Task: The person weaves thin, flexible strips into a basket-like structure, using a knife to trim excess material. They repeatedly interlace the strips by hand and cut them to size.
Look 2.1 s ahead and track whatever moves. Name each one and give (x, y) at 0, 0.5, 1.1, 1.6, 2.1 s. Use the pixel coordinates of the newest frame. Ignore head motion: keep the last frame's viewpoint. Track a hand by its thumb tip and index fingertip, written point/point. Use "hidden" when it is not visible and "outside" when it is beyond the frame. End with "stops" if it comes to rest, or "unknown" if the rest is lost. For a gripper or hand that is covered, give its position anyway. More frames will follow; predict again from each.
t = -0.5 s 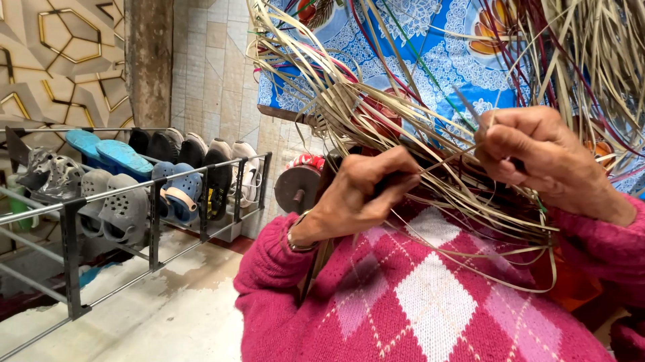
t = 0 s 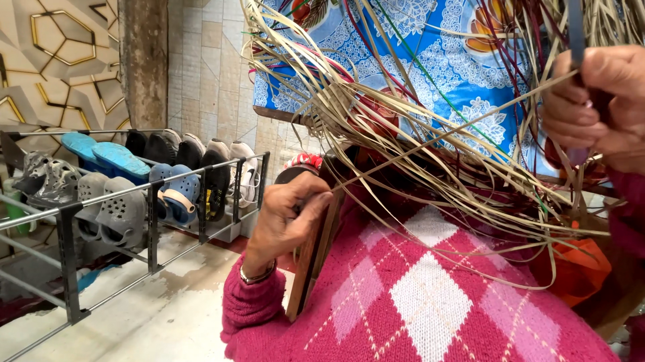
small knife: (577, 70) (496, 112) (424, 149) (540, 89) hidden
thin beige strip: (459, 128) (399, 65) (443, 132) (436, 133) (469, 110)
left hand: (331, 197)/(330, 202) (318, 175)/(322, 174) (398, 177)/(402, 175) (347, 192)/(346, 192) (325, 189)/(323, 191)

